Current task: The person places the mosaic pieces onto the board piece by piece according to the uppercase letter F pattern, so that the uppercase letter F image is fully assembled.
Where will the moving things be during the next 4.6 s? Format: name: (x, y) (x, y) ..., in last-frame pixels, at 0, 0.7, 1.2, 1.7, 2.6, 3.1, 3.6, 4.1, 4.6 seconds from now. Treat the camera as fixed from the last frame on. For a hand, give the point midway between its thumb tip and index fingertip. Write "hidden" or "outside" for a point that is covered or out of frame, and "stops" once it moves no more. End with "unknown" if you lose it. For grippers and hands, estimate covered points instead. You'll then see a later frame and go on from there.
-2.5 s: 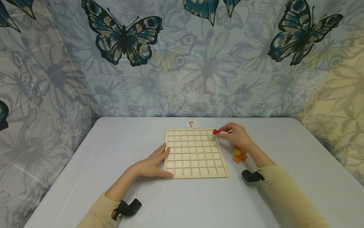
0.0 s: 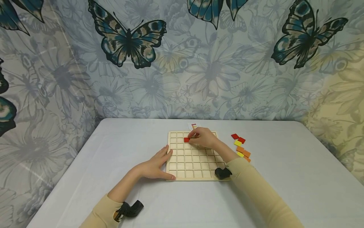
red square tile: (235, 136) hidden hidden (234, 136) (232, 136) (222, 134) (204, 137) (196, 139) (195, 139)
right hand: (193, 140) (214, 135) (237, 135) (241, 138) (239, 137) (229, 135) (211, 140) (203, 141) (200, 142)

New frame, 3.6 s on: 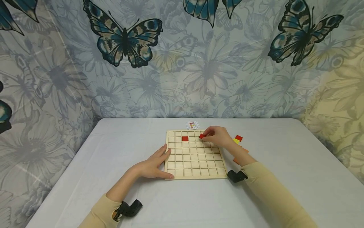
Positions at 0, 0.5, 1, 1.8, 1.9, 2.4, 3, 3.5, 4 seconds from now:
red square tile: (202, 136) (194, 138) stops
right hand: (208, 138) (201, 140) (198, 141) (199, 138) (200, 136) (219, 130) (242, 136) (245, 140) (245, 139)

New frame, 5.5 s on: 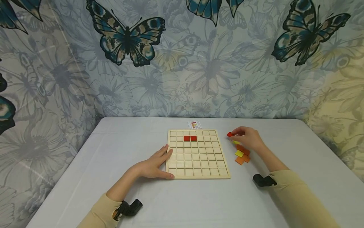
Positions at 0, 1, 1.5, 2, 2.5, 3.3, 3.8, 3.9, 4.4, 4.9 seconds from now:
red square tile: (230, 134) (208, 138) (203, 138) stops
right hand: (237, 136) (214, 139) (210, 140) (208, 139) (207, 139) (227, 138) (244, 148) stops

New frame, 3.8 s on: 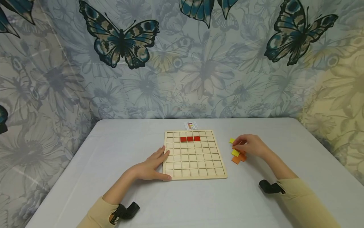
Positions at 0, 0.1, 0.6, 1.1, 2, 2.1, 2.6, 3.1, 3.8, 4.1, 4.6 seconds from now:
orange square tile: (235, 147) (235, 147) (234, 147) (232, 146) (214, 145) (212, 145) (197, 147) (191, 147) (186, 147) (185, 146) (184, 145)
right hand: (239, 147) (240, 148) (238, 148) (237, 147) (220, 146) (217, 146) (203, 148) (196, 148) (191, 148) stops

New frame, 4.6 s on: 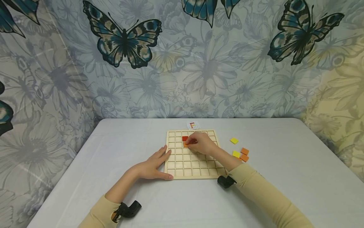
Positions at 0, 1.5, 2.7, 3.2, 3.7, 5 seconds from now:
orange square tile: (244, 158) hidden (244, 158) (243, 157) (240, 155) (212, 150)
right hand: (191, 146) (218, 144) (247, 158) (250, 159) (246, 156) (218, 151)

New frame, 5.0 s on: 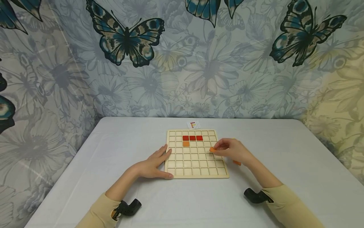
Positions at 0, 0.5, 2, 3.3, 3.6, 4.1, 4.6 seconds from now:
orange square tile: (213, 150) (205, 151) (188, 151) stops
right hand: (219, 151) (212, 152) (193, 152) (199, 148) (211, 148) (229, 153) (240, 160)

